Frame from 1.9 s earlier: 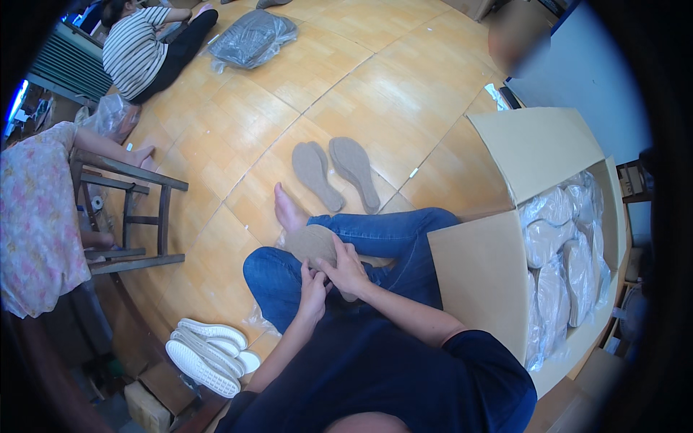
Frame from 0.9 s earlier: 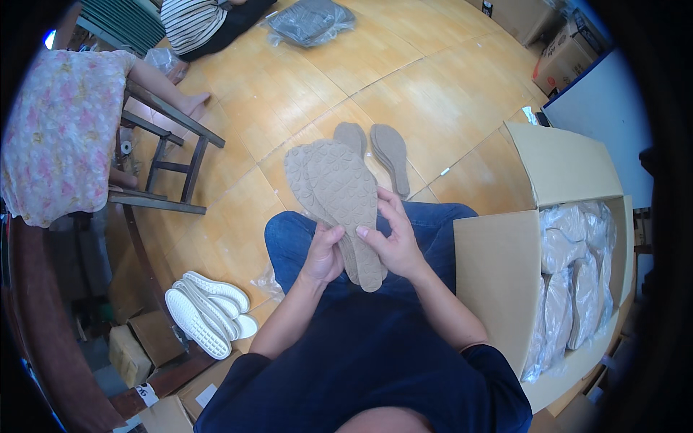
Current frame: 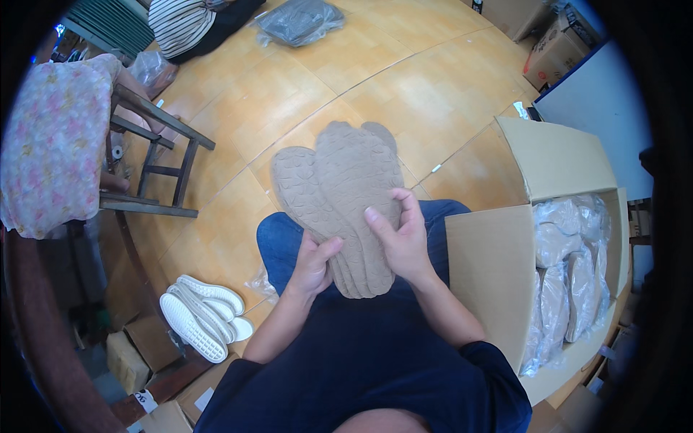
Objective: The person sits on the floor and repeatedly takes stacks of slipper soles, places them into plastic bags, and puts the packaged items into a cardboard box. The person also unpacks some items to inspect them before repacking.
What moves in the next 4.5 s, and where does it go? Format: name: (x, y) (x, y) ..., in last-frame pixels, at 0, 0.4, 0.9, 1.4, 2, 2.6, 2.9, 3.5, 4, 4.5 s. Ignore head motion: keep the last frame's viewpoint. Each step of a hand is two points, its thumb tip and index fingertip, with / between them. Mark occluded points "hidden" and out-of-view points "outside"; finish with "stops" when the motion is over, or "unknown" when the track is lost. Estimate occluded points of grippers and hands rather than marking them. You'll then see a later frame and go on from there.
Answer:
fanned bunch of brown slipper soles: (341, 206) (327, 210) (328, 204) (325, 201) (325, 206) (326, 205) (337, 201) (322, 197) (337, 197) (334, 193)
left hand: (337, 238)/(337, 206) (331, 239)/(341, 203) (327, 236)/(340, 197) (338, 233)/(337, 195) (330, 229)/(332, 195) (332, 226)/(329, 196) (350, 230)/(337, 196) (340, 227)/(329, 195) (340, 225)/(329, 196) (345, 220)/(335, 195)
right hand: (370, 210)/(379, 193) (432, 185)/(433, 165) (435, 189)/(436, 164) (422, 194)/(415, 174) (425, 193)/(434, 159) (410, 194)/(406, 169) (375, 203)/(371, 190) (388, 189)/(384, 177) (376, 193)/(375, 178) (372, 198)/(370, 181)

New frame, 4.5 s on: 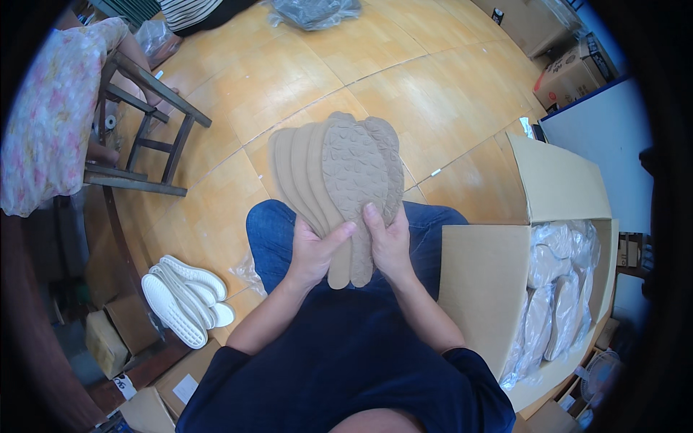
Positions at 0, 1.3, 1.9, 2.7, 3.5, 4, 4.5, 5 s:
fanned bunch of brown slipper soles: (336, 189) (291, 187) (300, 192) (291, 186) (293, 177) (301, 162) (360, 142) (400, 148)
single brown slipper sole: hidden (401, 148) (437, 112) (392, 101) (385, 86) (398, 124) (411, 174) hidden
left hand: (345, 220)/(336, 192) (309, 199)/(302, 190) (315, 204)/(307, 193) (301, 196)/(299, 186) (310, 191)/(315, 192) (317, 178)/(326, 185) (352, 165)/(360, 148) (416, 182)/(411, 148)
right hand: (375, 200)/(374, 181) (393, 156)/(400, 151) (438, 132)/(466, 115) (408, 126)/(419, 110) (413, 94)/(405, 96) (528, 27)/(531, 29) (432, 164)/(422, 144) (420, 163)/(427, 136)

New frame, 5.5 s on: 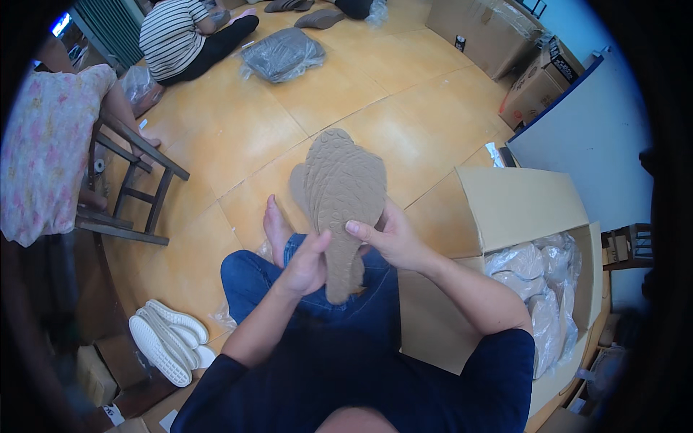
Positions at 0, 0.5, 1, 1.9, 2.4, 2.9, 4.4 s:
fanned bunch of brown slipper soles: (344, 206) (333, 216) (314, 213) (320, 211) (358, 215) (323, 224) hidden
left hand: (326, 226)/(337, 199) (311, 222)/(322, 200) (298, 219)/(306, 195) (305, 221)/(317, 196) (327, 222)/(318, 196) (318, 220)/(309, 208) (295, 174)/(347, 166)
right hand: (354, 218)/(350, 197) (362, 214)/(349, 210) (377, 194)/(380, 170) (382, 183)/(388, 167) (384, 184)/(392, 165) (354, 197)/(369, 176) (343, 207)/(363, 151)

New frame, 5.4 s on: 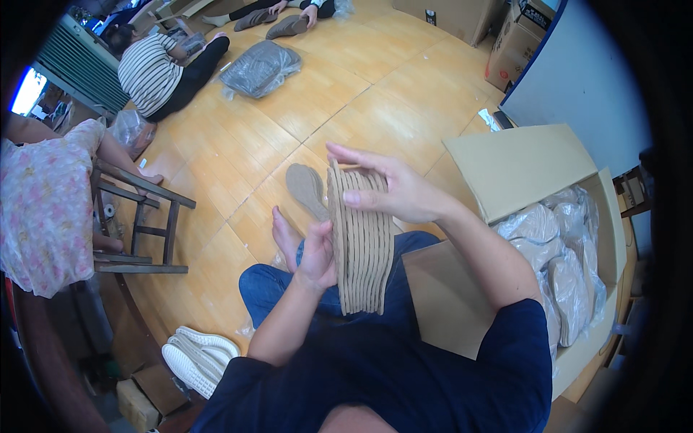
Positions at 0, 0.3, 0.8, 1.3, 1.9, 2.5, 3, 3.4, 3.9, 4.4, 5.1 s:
stack of brown slipper soles: (362, 240) (359, 251) (329, 178) (369, 173) (374, 175) (395, 150) (401, 151) (399, 152) (360, 184) (392, 159) (393, 156)
stack of brown slipper soles: (306, 189) (306, 189) (306, 189) (306, 189) (306, 189) (314, 195) (331, 190) (331, 190) (319, 193) (326, 201) (327, 199)
left hand: (292, 213)/(360, 209) (310, 218)/(362, 213) (334, 207)/(294, 161) (390, 235)/(375, 181) (353, 223)/(337, 187) (318, 189)/(313, 197) (338, 202)/(320, 179) (340, 202)/(322, 180) (334, 209)/(302, 190) (332, 215)/(324, 188) (332, 213)/(315, 185)
right hand: (343, 196)/(330, 160) (341, 204)/(326, 172) (347, 179)/(340, 148) (386, 137)/(344, 155) (385, 133)/(357, 156) (411, 112)/(384, 128) (416, 112)/(392, 128) (411, 113)/(389, 129) (362, 141)/(350, 166) (394, 121)/(380, 142) (398, 119)/(380, 141)

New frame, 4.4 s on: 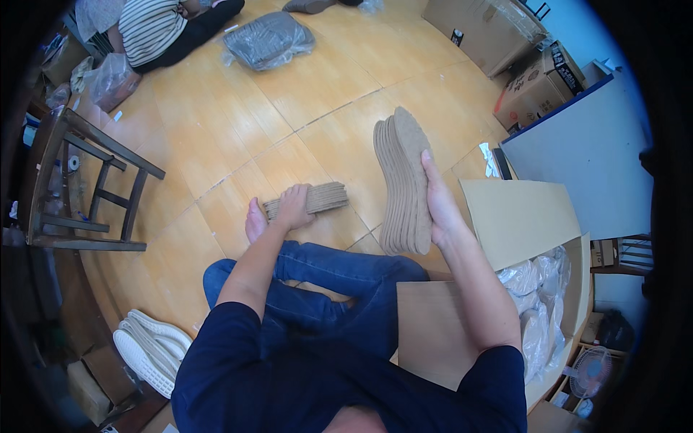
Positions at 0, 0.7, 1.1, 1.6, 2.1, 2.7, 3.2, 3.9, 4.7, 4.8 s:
stack of brown slipper soles: (404, 184) (407, 172) (412, 176) (411, 180) (412, 186) (400, 203) (405, 205) (399, 208) (351, 189) (347, 187)
stack of brown slipper soles: (309, 200) (311, 197) (305, 197) (316, 175) (301, 180) (201, 329) (274, 385) (217, 307) (295, 198) (293, 193)
left hand: (313, 217)/(310, 187) (313, 215)/(301, 181) (310, 215)/(294, 185) (322, 193)/(297, 175) (313, 189)/(297, 177) (206, 226)/(278, 170) (290, 229)/(240, 183) (199, 202)/(251, 162) (302, 183)/(279, 184) (303, 186)/(275, 189)
right hand: (426, 150)/(397, 163) (431, 149)/(398, 163) (429, 151)/(398, 159) (427, 151)/(398, 159) (428, 149)/(398, 157) (419, 152)/(389, 162) (414, 153)/(386, 161) (414, 154)/(385, 164) (348, 170)/(366, 178) (344, 173)/(368, 176)

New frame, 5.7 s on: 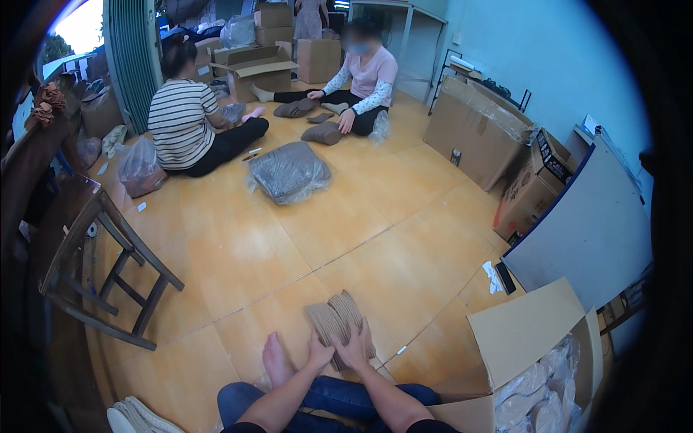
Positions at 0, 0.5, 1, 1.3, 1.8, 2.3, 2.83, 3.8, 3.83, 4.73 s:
stack of brown slipper soles: (350, 323) (340, 328) (340, 328) (340, 328) (340, 328) (340, 328) (340, 328) (340, 328) (340, 328) (369, 340)
stack of brown slipper soles: (327, 330) (314, 335) (314, 335) (314, 335) (314, 335) (314, 335) (314, 335) (314, 335) (314, 335) (338, 353)
clear plastic bag: hidden hidden hidden hidden (205, 389) (215, 344) (253, 335) (271, 351) (271, 348) (231, 346)
left hand: (334, 340)/(317, 324) (333, 335)/(323, 335) (242, 358)/(233, 351) (232, 419)/(228, 416) (176, 395)/(178, 398) (209, 360)/(211, 361) (221, 345)/(219, 336) (326, 341)/(319, 335) (324, 342)/(320, 337) (227, 372)/(229, 360)
right hand: (331, 337)/(352, 321) (329, 353)/(354, 319) (333, 344)/(360, 310) (324, 350)/(351, 315) (319, 350)/(350, 319) (313, 350)/(342, 317) (309, 355)/(330, 318) (321, 341)/(334, 319) (322, 340)/(334, 317) (377, 353)/(356, 341)

